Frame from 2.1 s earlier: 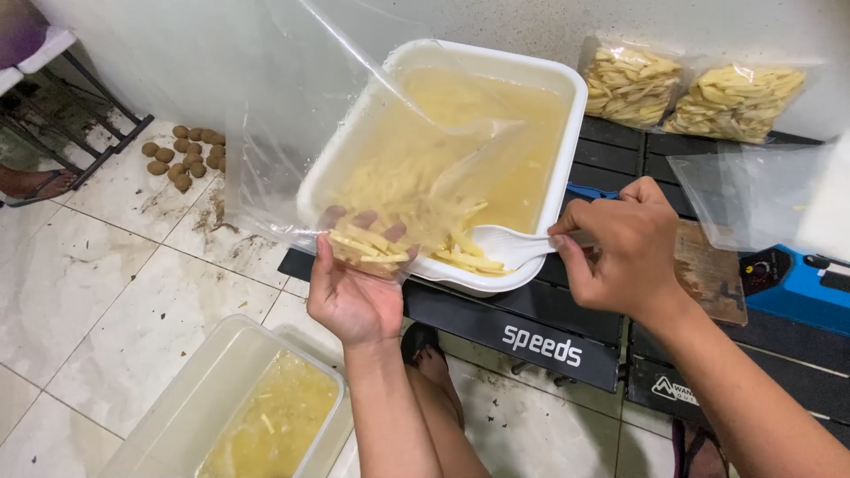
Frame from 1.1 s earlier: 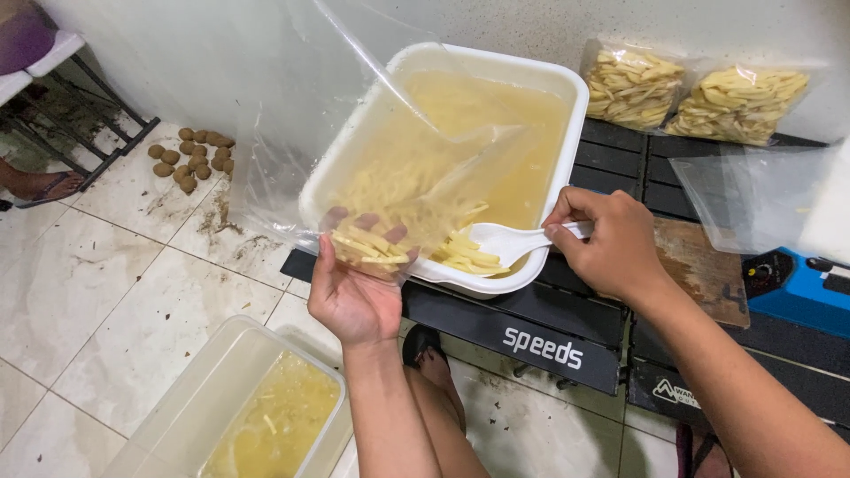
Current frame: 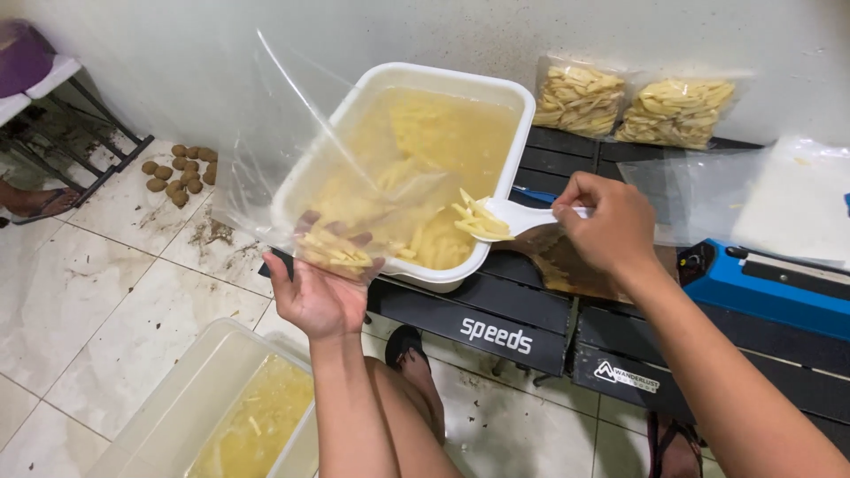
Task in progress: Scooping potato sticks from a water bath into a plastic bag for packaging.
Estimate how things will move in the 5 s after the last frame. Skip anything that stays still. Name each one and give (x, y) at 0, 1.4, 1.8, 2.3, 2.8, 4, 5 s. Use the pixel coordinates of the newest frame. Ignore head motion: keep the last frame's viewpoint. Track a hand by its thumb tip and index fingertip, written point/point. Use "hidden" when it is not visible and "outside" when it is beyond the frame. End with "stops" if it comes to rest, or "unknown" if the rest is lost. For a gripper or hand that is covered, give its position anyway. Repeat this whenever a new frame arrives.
white plastic rice spoon: (529, 216) outside outside (825, 298) (762, 305) (721, 313) (738, 305)
clear plastic bag with a few potato sticks: (332, 179) (623, 267) (629, 263) (634, 267) (644, 269) (650, 255) (659, 259)
first spoonful of potato sticks: (481, 222) (783, 256) (760, 271) (730, 277) (680, 291) (635, 303) (654, 302)
left hand: (266, 258)/(311, 213) (550, 301)/(553, 277) (552, 294)/(560, 274) (557, 293)/(566, 275) (584, 297)/(588, 282) (595, 312)/(579, 272) (618, 326)/(595, 274)
right hand: (561, 214)/(559, 214) outside outside outside (821, 307)/(814, 312) (804, 309)/(805, 325) (819, 296)/(810, 298)

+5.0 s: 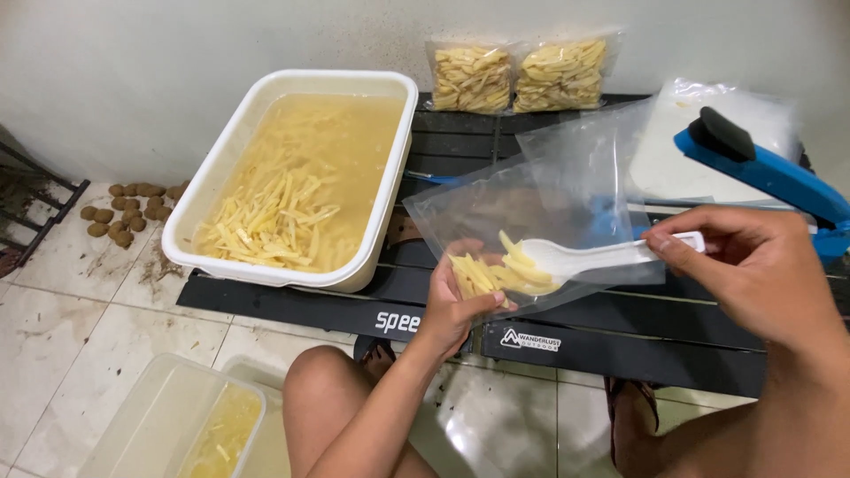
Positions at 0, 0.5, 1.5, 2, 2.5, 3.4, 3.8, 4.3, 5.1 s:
white plastic rice spoon: (591, 259) (582, 259) (562, 259) (577, 253) (577, 268) (574, 266) (593, 255) stops
clear plastic bag with a few potato sticks: (531, 226) (521, 225) (525, 236) (520, 230) (519, 229) (520, 227) (531, 222) (529, 217) (551, 220)
first spoonful of potato sticks: (522, 270) (516, 268) (505, 270) (504, 264) (500, 269) (496, 274) stops
left hand: (502, 298)/(481, 251) (501, 282)/(479, 257) (499, 275)/(481, 259) (491, 267)/(474, 248) (489, 266)/(472, 252) (494, 269)/(478, 251) (493, 270)/(479, 251) (492, 266)/(478, 247) (492, 296)/(490, 241)
right hand: (651, 238)/(648, 242) (645, 236)/(642, 242) (615, 247)/(617, 249) (646, 229)/(639, 236) (632, 246)/(634, 254) (630, 245)/(630, 256) (656, 228)/(651, 235) (648, 220)/(645, 230) (657, 214)/(651, 228)

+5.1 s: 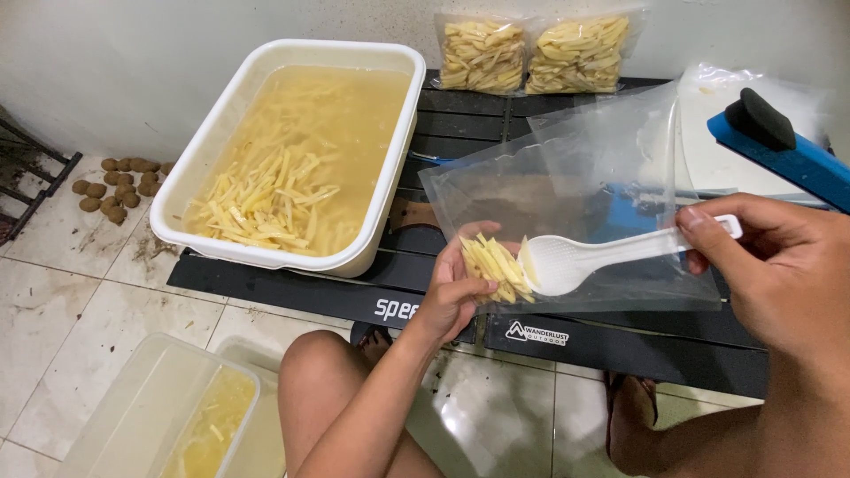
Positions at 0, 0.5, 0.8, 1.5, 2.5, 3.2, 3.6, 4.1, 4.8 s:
clear plastic bag with a few potato sticks: (564, 210) (545, 208) (562, 205) (548, 211) (549, 206) (544, 208) stops
first spoonful of potato sticks: (509, 268) (506, 263) (506, 258) (498, 266) (497, 264) (494, 264) stops
left hand: (497, 288)/(497, 230) (504, 281)/(487, 229) (515, 290)/(497, 217) (506, 270)/(490, 225) (507, 272)/(489, 224) (502, 269)/(487, 225) (498, 263)/(486, 225) (496, 261)/(485, 227) (466, 235)/(482, 225)
right hand: (685, 207)/(676, 221) (666, 215)/(658, 243) (692, 202)/(679, 217) (655, 214)/(650, 259) (660, 210)/(646, 239) (683, 225)/(672, 240) (683, 220)/(668, 236) (678, 212)/(665, 228) (665, 222)/(649, 241)

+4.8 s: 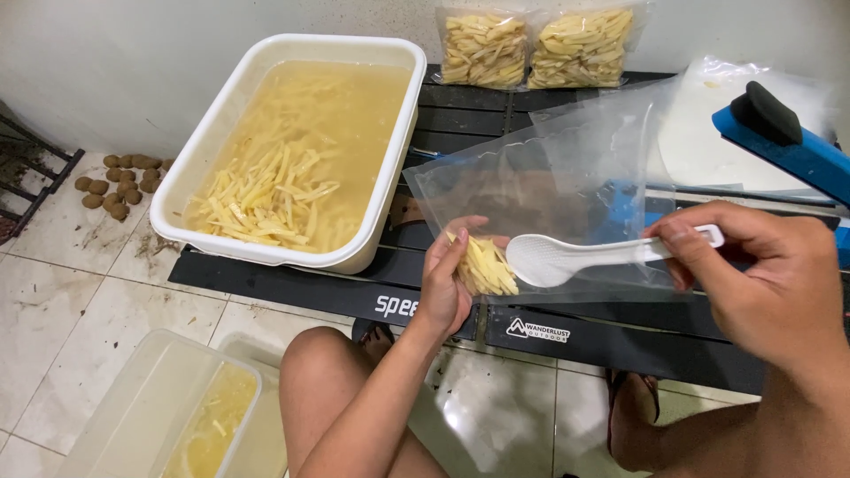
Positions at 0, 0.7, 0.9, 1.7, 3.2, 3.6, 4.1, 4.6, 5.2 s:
white plastic rice spoon: (595, 255) (591, 257) (593, 256) (595, 236) (557, 244) (575, 236) hidden hidden (522, 120)
clear plastic bag with a few potato sticks: (545, 204) (545, 201) (548, 201) (552, 205) (560, 233) (554, 232) (529, 217) (447, 230) (390, 181)
first spoonful of potato sticks: (493, 266) (488, 265) (488, 264) (494, 264) (495, 271) (491, 269) (466, 282) (370, 303) (348, 271)
left hand: (467, 232)/(484, 221) (463, 228)/(478, 222) (468, 232)/(482, 220) (487, 278)/(490, 220) (483, 285)/(499, 223) (479, 284)/(491, 224) (445, 271)/(456, 228) (341, 294)/(365, 247) (303, 260)/(329, 217)
right hand: (669, 217)/(653, 237) (673, 216)/(656, 235) (676, 218)/(660, 233) (678, 207)/(664, 216) (626, 262)/(609, 250) (662, 243)/(648, 246) unknown

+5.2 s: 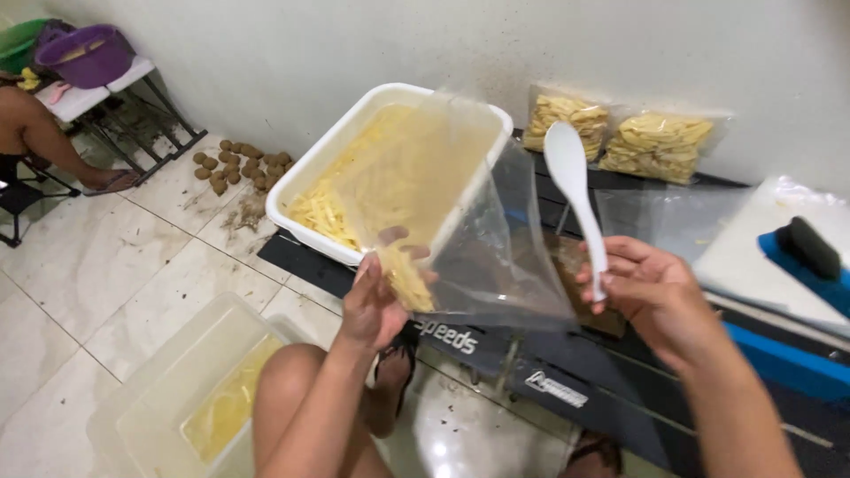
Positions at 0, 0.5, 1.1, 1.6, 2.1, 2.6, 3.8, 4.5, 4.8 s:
white plastic rice spoon: (578, 197) (595, 234) (492, 190) (390, 220) (417, 194) (418, 193) (387, 187) (423, 197) (408, 222)
clear plastic bag with a few potato sticks: (458, 219) (450, 225) (345, 237) (257, 208) (261, 190) (263, 190) (255, 187) (263, 187) (267, 186)
first spoonful of potato sticks: (408, 279) (420, 282) (324, 284) (274, 267) (269, 260) (270, 257) (258, 255) stops
left hand: (379, 261)/(405, 234) (392, 277)/(413, 240) (300, 280)/(316, 250) (238, 257)/(253, 234) (237, 248)/(250, 239) (238, 243)/(253, 239) (228, 239)/(242, 241) (232, 244)/(244, 242) (235, 245)/(248, 241)
right hand: (599, 284)/(585, 253) (635, 309)/(607, 262) (526, 207)/(528, 202) (410, 215)/(417, 212) (442, 183)/(448, 191) (442, 190)/(449, 188) (414, 185)/(417, 181) (447, 198)/(452, 197) (418, 212)/(428, 218)

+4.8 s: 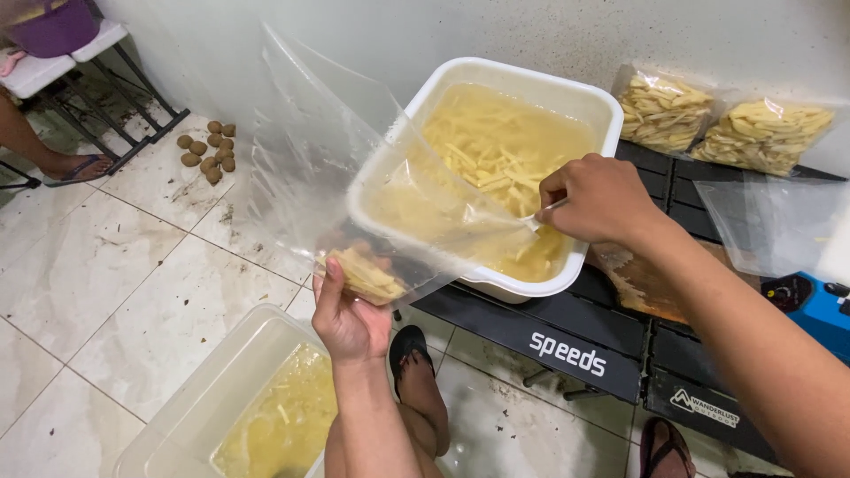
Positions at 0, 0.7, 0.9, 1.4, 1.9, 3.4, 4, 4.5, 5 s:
white plastic rice spoon: (529, 223) (545, 214) (548, 211) (563, 206) (543, 244) (548, 251) (550, 250) (566, 231) (600, 237)
clear plastic bag with a few potato sticks: (365, 183) (365, 185) (367, 185) (372, 182) (370, 182) (375, 183) (408, 174) (436, 165) (483, 157)
first spoonful of potato sticks: (364, 274) (363, 274) (366, 274) (368, 272) (368, 272) (370, 273) (390, 267) (413, 260) (447, 254)
second spoonful of potato sticks: hidden (509, 245) (509, 245) (517, 233) (507, 263) (501, 259) (502, 255) (513, 235) (542, 243)
left hand: (331, 260)/(341, 254) (331, 261)/(337, 253) (337, 261)/(343, 253) (343, 260)/(347, 248) (342, 261)/(347, 252) (348, 259)/(352, 250) (371, 249)/(368, 232) (390, 241)/(387, 224) (421, 233)/(417, 213)
right hand: (547, 212)/(554, 219) (571, 205)/(583, 211) (573, 201)/(587, 210) (584, 197)/(597, 204) (570, 231)/(582, 236) (572, 245)/(586, 247) (581, 245)/(585, 251) (598, 234)/(600, 241) (630, 232)/(636, 241)

